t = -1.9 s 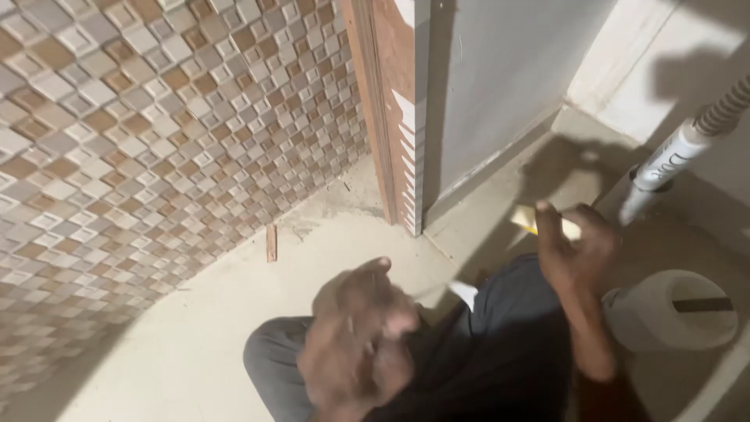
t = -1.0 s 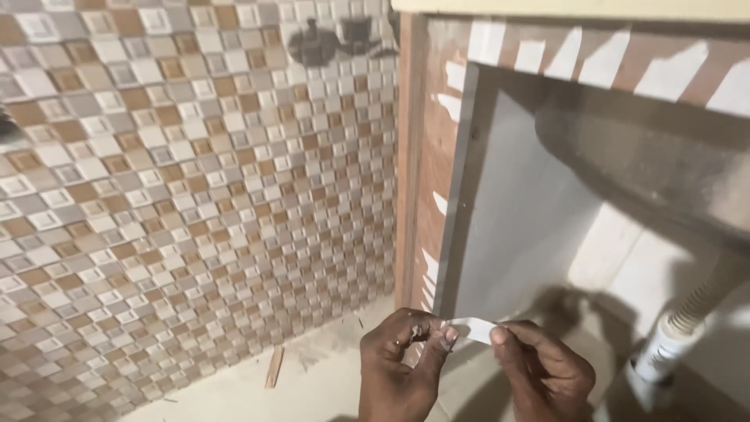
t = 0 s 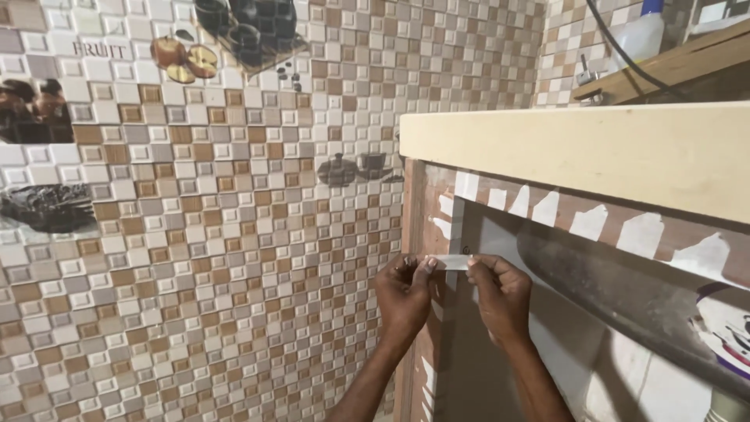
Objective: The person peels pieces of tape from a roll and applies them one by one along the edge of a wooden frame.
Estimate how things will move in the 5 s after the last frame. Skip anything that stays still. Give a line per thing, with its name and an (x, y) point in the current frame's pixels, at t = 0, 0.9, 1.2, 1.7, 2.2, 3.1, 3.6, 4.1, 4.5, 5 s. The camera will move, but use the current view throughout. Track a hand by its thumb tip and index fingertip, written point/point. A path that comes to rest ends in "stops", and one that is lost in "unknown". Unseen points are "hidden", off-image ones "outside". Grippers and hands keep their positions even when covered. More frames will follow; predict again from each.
short strip of masking tape: (452, 261) (450, 256) (450, 254) (450, 252) (453, 246) (450, 220) hidden hidden hidden hidden
left hand: (430, 260)/(433, 265) (435, 252)/(435, 251) (437, 250)/(437, 250) (437, 248)/(428, 242) (439, 234)/(413, 236) (428, 188)/(403, 195) outside outside outside outside
right hand: (473, 265)/(468, 262) (468, 257)/(478, 250) (463, 262)/(464, 254) (464, 267)/(465, 266) (458, 281)/(466, 250) (442, 288)/(469, 240) outside outside outside outside

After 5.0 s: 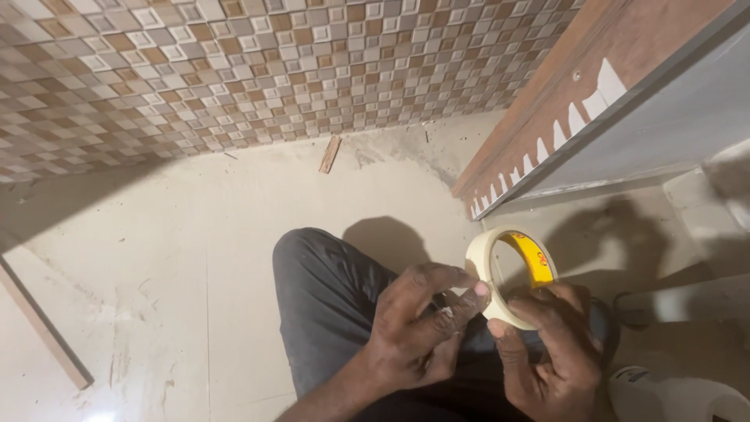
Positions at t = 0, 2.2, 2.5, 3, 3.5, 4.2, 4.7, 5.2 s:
roll of masking tape with yellow core: (511, 277) hidden (606, 287) (591, 280) (626, 250) (631, 240) (630, 230) (672, 237)
left hand: (461, 314)/(487, 293) (571, 371)/(552, 309) (579, 330)/(591, 292) (535, 273)/(540, 264) (548, 274)/(551, 248) (591, 257)/(593, 228) (587, 239)/(587, 235) (606, 252)/(604, 251)

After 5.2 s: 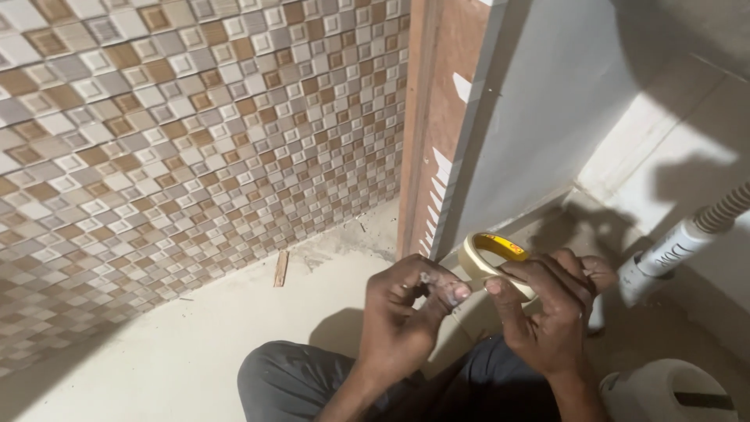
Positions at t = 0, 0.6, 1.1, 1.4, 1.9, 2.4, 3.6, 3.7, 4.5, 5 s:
roll of masking tape with yellow core: (498, 265) (577, 261) hidden hidden hidden hidden hidden hidden hidden (564, 401)
short strip of masking tape: (473, 290) (504, 330) (497, 245) (518, 175) (503, 79) (489, 30) (493, 17) (493, 13) (501, 10) hidden
left hand: (461, 291)/(459, 291) (462, 324)/(462, 327) (468, 247)/(462, 245) (497, 185)/(496, 184) (470, 86)/(470, 92) (461, 28)/(464, 35) outside/(478, 5) outside (389, 210)/(383, 204) (380, 305)/(378, 301)
right hand: (495, 278)/(499, 268) (556, 267)/(559, 271) (523, 297)/(528, 283) (546, 206)/(551, 175) (548, 80)/(545, 75) (527, 15)/(517, 19) (511, 27)/(514, 12) (512, 16)/(516, 6) (472, 0)/(527, 24) (505, 215)/(537, 199)

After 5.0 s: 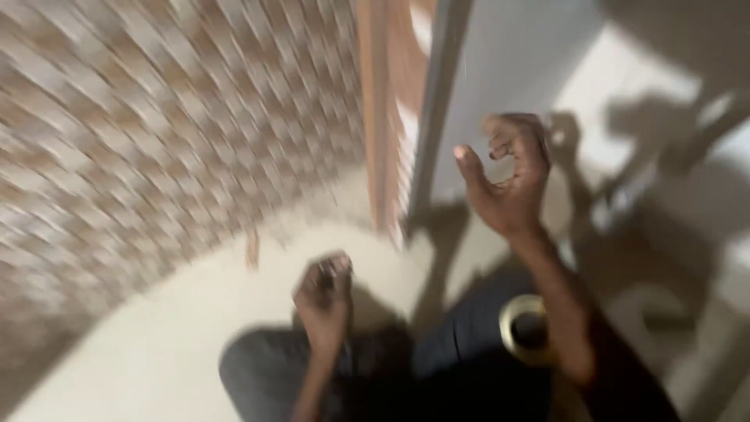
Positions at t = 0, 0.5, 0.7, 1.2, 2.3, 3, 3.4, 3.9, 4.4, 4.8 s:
roll of masking tape with yellow core: (530, 328) (525, 299) (449, 298) (337, 306) (385, 258) (421, 231) (415, 244) (412, 246) (418, 230) (464, 207)
left hand: (344, 261)/(341, 257) (410, 284)/(408, 276) (428, 303)/(413, 264) (364, 323)/(363, 298) (358, 263)/(361, 273) (380, 238)/(383, 240) (392, 270)/(385, 261) (399, 259)/(394, 250) (416, 253)/(401, 228) (437, 255)/(438, 244)
right hand: (462, 148)/(493, 125) (519, 335)/(522, 320) (490, 328)/(481, 308) (426, 323)/(412, 298) (385, 292)/(386, 278) unknown

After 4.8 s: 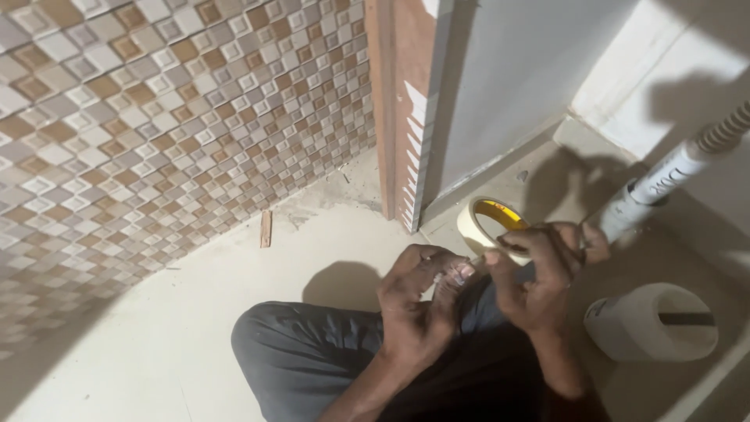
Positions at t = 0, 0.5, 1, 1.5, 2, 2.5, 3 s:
roll of masking tape with yellow core: (495, 230) (517, 258) (538, 320) hidden hidden hidden hidden
short strip of masking tape: (478, 265) (513, 280) (496, 243) (491, 173) outside outside outside
left hand: (462, 270)/(463, 259) (496, 286)/(503, 280) (459, 240)/(465, 236) (468, 175)/(470, 168) outside outside outside
right hand: (489, 249)/(500, 241) (538, 231)/(547, 240) (520, 308)/(532, 301) (524, 180)/(516, 168) outside outside outside

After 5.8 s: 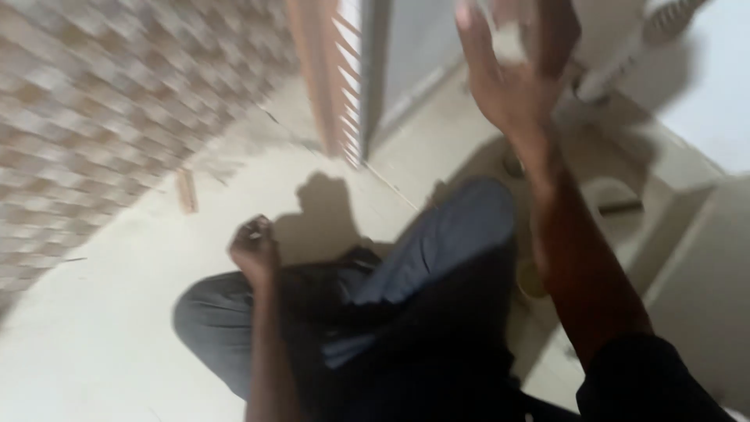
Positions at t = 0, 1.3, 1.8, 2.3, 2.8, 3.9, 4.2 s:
roll of masking tape with yellow core: (533, 279) (353, 221) (295, 261) (287, 275) (288, 279) (295, 255) (289, 267)
left hand: (268, 221)/(266, 222) (297, 242)/(265, 241) (295, 319)/(235, 262) (253, 272)/(238, 230) (272, 263)/(216, 231) (305, 228)/(307, 215) (264, 252)/(224, 225)

